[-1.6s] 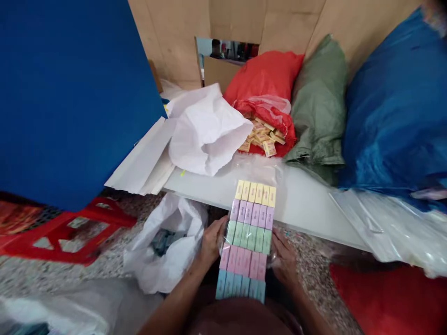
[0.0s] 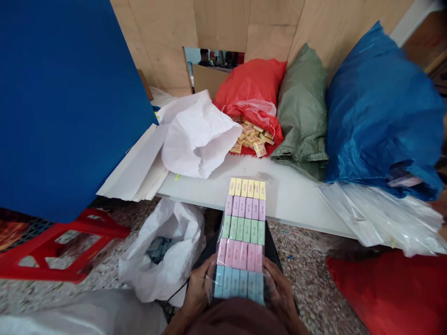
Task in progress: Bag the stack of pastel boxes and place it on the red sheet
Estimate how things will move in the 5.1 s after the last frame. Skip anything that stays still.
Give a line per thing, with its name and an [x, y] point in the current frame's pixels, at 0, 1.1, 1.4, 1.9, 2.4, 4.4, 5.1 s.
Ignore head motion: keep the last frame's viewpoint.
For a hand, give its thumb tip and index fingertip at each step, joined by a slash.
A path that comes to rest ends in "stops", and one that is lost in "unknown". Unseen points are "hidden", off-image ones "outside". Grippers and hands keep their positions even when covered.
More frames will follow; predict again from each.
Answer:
stack of pastel boxes in a white tray: [242, 237] [270, 151] [281, 153] [281, 167] stops
clear plastic bag: [242, 237] [282, 123] [293, 123] [293, 140] [289, 143] [292, 151] [290, 158]
left hand: [217, 260]/[224, 250] [261, 77]/[258, 100] [275, 47]/[273, 73] [271, 58]/[271, 78] [275, 69]/[285, 77] [270, 71]/[270, 77] [253, 113]/[255, 113]
right hand: [266, 277]/[263, 259] [333, 101]/[327, 110] [363, 69]/[351, 84] [422, 57]/[415, 53] [277, 82]/[269, 68] [366, 211]/[377, 194] [374, 146]/[366, 141]

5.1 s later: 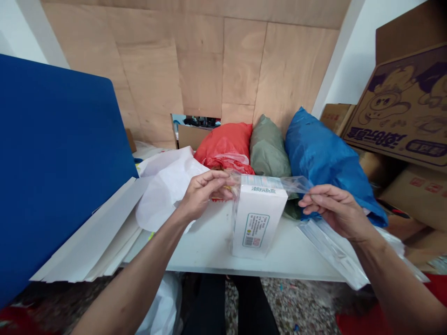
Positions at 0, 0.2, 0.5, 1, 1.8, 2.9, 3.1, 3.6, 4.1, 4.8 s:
stack of pastel boxes in a white tray: [258, 218] [258, 218] [258, 218] [258, 218] [258, 203] [265, 240] [255, 244] [250, 246] [251, 248] [268, 297]
clear plastic bag: [260, 212] [260, 212] [261, 213] [261, 210] [259, 199] [264, 238] [254, 245] [249, 248] [249, 250] [272, 296]
left hand: [226, 180]/[228, 178] [218, 180]/[225, 189] [235, 197]/[223, 196] [235, 206]/[232, 205] [235, 186]/[233, 189] [236, 197]/[244, 212] [240, 221]/[242, 214] [241, 225]/[238, 218] [233, 233]/[231, 229] [264, 306]/[261, 290]
right hand: [314, 198]/[309, 194] [314, 209]/[310, 202] [311, 208]/[309, 206] [299, 214]/[300, 211] [291, 189]/[289, 193] [292, 197]/[272, 198] [274, 215]/[268, 208] [252, 218]/[255, 206] [267, 226]/[261, 226] [293, 316]/[288, 298]

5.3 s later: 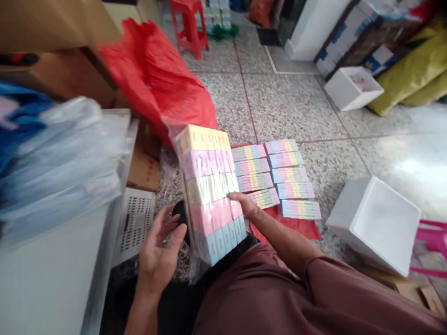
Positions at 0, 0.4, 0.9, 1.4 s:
stack of pastel boxes in a white tray: [212, 194] [274, 192] [275, 222] [271, 218]
clear plastic bag: [208, 196] [271, 194] [272, 224] [269, 220]
left hand: [182, 226]/[167, 206] [193, 205]/[186, 202] [219, 198]/[210, 192] [216, 196]/[210, 192]
right hand: [228, 197]/[218, 194] [279, 197]/[273, 195] [279, 225]/[275, 223] [275, 220]/[272, 219]

